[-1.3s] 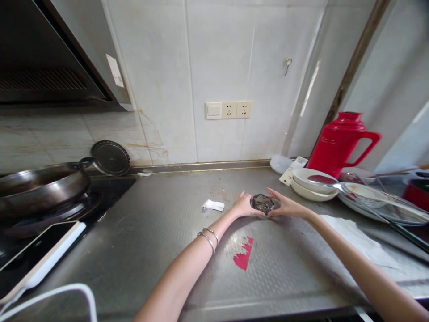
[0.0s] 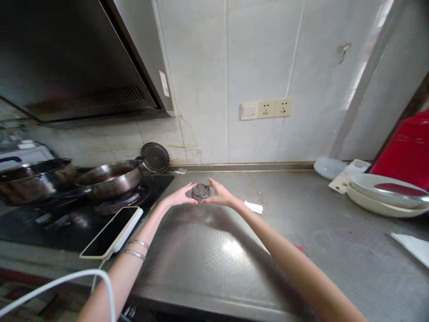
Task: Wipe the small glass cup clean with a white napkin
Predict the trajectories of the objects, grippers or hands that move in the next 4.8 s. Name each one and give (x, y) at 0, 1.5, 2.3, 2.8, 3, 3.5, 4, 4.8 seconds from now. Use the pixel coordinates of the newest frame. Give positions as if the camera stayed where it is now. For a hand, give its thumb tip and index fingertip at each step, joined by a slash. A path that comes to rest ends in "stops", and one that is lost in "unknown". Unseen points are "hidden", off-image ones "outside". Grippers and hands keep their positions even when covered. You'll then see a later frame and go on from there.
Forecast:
small glass cup: (200, 192) (187, 204) stops
small folded white napkin: (253, 207) (253, 207) (254, 208) (233, 201) (207, 207) (188, 211) stops
left hand: (197, 204)/(197, 184) (181, 212)/(178, 190) (247, 206)/(243, 198) (222, 205)/(223, 203) (198, 212)/(199, 212) (185, 214)/(181, 207) (187, 213)/(185, 202) (184, 212)/(188, 201)
right hand: (202, 204)/(207, 177) (205, 200)/(203, 185) (257, 207)/(258, 207) (242, 200)/(246, 205) (217, 204)/(219, 205) (200, 207)/(201, 210) (192, 218)/(189, 198) (194, 213)/(190, 195)

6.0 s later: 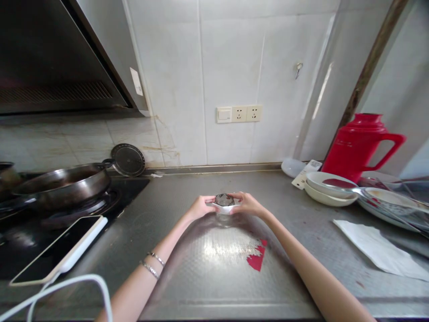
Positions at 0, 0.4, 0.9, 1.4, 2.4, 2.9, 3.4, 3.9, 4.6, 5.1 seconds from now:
small folded white napkin: (225, 209) (226, 211) (226, 213) (226, 214) (228, 215) (226, 201) (221, 199) (224, 203) (218, 201) (229, 204)
left hand: (219, 212)/(222, 200) (221, 213)/(224, 201) (222, 215)/(225, 204) (221, 215)/(225, 205) (223, 218)/(223, 202) (215, 202)/(217, 197) (221, 208)/(223, 204) (222, 202)/(224, 195) (217, 198)/(214, 202) (225, 215)/(214, 193)
right hand: (229, 214)/(226, 194) (231, 216)/(226, 197) (231, 217)/(226, 199) (231, 217)/(226, 200) (236, 216)/(234, 205) (237, 193)/(240, 195) (228, 194)/(229, 195) (229, 194)/(229, 196) (221, 201)/(222, 202) (231, 201)/(226, 202)

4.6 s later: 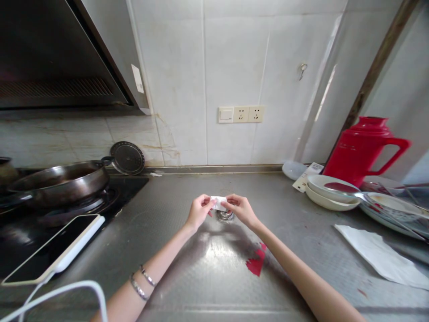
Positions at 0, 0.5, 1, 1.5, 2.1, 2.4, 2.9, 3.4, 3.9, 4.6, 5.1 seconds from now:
small folded white napkin: (219, 203) (229, 205) (224, 208) (224, 209) (223, 210) hidden hidden hidden (225, 205) (224, 206) (224, 209)
left hand: (218, 199)/(214, 204) (225, 217)/(214, 194) (231, 223)/(223, 197) (230, 222)/(225, 199) stops
right hand: (221, 203)/(222, 203) (232, 203)/(226, 203) (238, 216)/(230, 217) (235, 219)/(223, 217) (237, 219)/(228, 219) (235, 220)/(224, 214) (232, 222)/(224, 216) (236, 222)/(227, 219) (232, 220)/(226, 216) stops

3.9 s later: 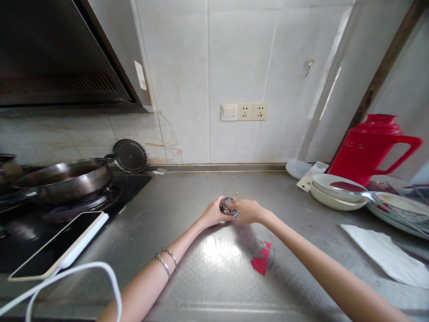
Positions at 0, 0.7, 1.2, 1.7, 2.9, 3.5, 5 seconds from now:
small glass cup: (229, 207) (228, 208) (229, 208) (229, 207) hidden (227, 192) (227, 195)
right hand: (236, 219)/(230, 214) (238, 218)/(232, 218) (239, 219)/(232, 215) (236, 218)/(232, 218) (238, 207)/(225, 203) (223, 205)/(222, 203) (227, 207)/(223, 201)

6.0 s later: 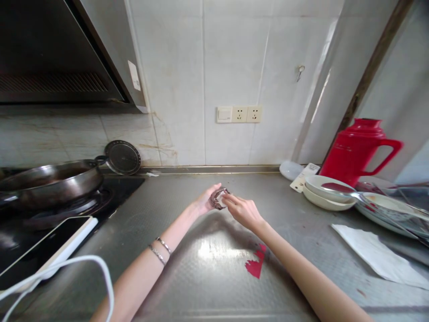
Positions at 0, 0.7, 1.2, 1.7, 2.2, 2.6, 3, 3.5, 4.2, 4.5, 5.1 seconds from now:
right hand: (231, 206)/(222, 202) (224, 206)/(222, 205) (229, 208)/(223, 207) (218, 207)/(216, 204) (228, 206)/(224, 205) (230, 209)/(221, 208) (218, 208)/(216, 205) (235, 206)/(229, 206) (226, 211)/(221, 206) (220, 209)/(219, 207) (227, 212)/(221, 212)

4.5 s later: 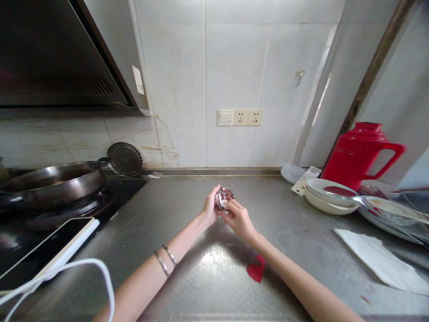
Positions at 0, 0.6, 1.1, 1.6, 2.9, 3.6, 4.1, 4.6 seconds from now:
small glass cup: (224, 199) (218, 205) (223, 199) (221, 202) (219, 204) (223, 200) (220, 204) (222, 198)
small folded white napkin: (223, 200) (220, 209) (222, 199) (223, 205) (221, 206) (221, 199) (223, 205) (219, 200)
right hand: (221, 212)/(220, 210) (229, 215)/(222, 215) (221, 212)/(218, 208) (231, 211)/(224, 211) (231, 213)/(223, 212) (220, 211)/(218, 211) (230, 212)/(226, 212) (225, 211)/(219, 206)

